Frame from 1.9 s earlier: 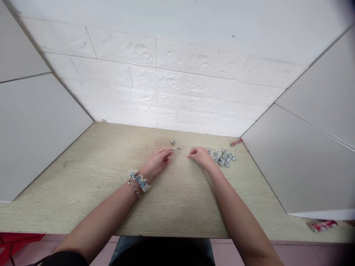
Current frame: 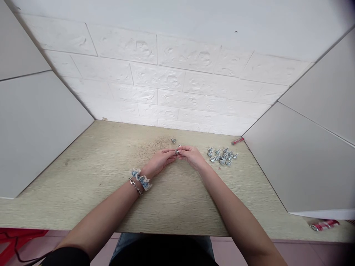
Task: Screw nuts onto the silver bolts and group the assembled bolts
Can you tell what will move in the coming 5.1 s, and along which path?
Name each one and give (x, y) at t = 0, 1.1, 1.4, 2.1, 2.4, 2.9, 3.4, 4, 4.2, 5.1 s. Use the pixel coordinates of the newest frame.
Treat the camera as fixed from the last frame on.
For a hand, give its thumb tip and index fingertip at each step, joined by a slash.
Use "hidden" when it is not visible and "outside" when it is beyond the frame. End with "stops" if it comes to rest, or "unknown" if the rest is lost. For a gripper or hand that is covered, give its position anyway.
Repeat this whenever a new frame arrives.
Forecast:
small silver nut: (180, 146) (179, 147) (180, 150) (174, 152) stops
left hand: (177, 152)/(180, 152) (175, 151)/(176, 152) (178, 155)/(177, 153) (174, 155)/(176, 158) (174, 156)/(177, 156) (176, 155)/(178, 157) (176, 155)/(178, 155) (174, 155)/(178, 154) (173, 155)/(176, 155) (176, 155)/(179, 153)
right hand: (178, 151)/(177, 150) (180, 150)/(178, 148) (181, 151)/(179, 151) (176, 154)/(170, 152) (177, 154)/(170, 153) (175, 153)/(174, 155) stops

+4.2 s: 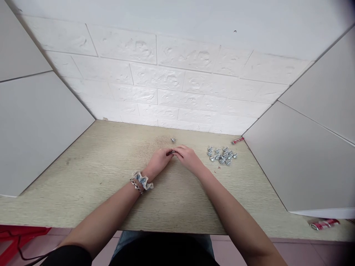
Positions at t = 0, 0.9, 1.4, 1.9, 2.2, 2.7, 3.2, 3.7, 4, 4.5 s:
right hand: (175, 153)/(170, 152) (174, 153)/(172, 153) (173, 154)/(176, 151) (175, 154)/(172, 153) (174, 154)/(178, 156) (176, 154)/(172, 150) (175, 154)/(175, 154) (175, 154)/(176, 156) (176, 154)/(177, 154) (176, 152)/(179, 158)

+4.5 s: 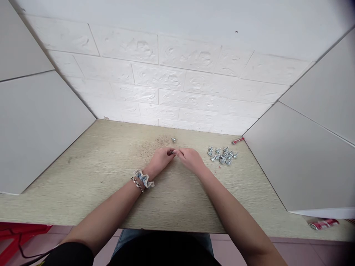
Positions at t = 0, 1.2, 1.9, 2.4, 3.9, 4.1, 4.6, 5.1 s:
right hand: (177, 152)/(179, 158) (177, 155)/(174, 153) (177, 156)/(175, 154) (176, 156)/(174, 153) (176, 151)/(180, 157) (176, 154)/(175, 151) (176, 155)/(175, 153) (177, 154)/(175, 155)

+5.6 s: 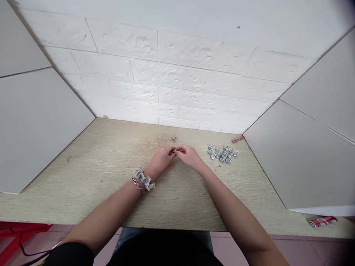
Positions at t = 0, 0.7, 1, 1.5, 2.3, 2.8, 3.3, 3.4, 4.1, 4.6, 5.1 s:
silver bolt with wide head: (174, 138) (174, 138) (174, 138) (174, 138) (174, 138) (174, 138) (174, 138) (174, 138) (175, 137) (177, 144) (178, 145)
left hand: (177, 153)/(178, 152) (176, 153)/(178, 151) (178, 154)/(178, 151) (177, 154)/(179, 150) (175, 146)/(174, 153) (175, 149)/(174, 157) (176, 150)/(173, 158) (176, 150)/(173, 157) (171, 146)/(171, 151) (176, 145)/(179, 145) (176, 146)/(178, 144)
right hand: (177, 152)/(175, 153) (175, 151)/(172, 152) (175, 152)/(173, 152) (175, 152)/(172, 151) (176, 149)/(173, 149) (175, 154)/(175, 155) (208, 152)/(205, 152) (210, 151)/(207, 151) (175, 140)/(172, 139) (178, 146)/(176, 143) (178, 148)/(175, 145)

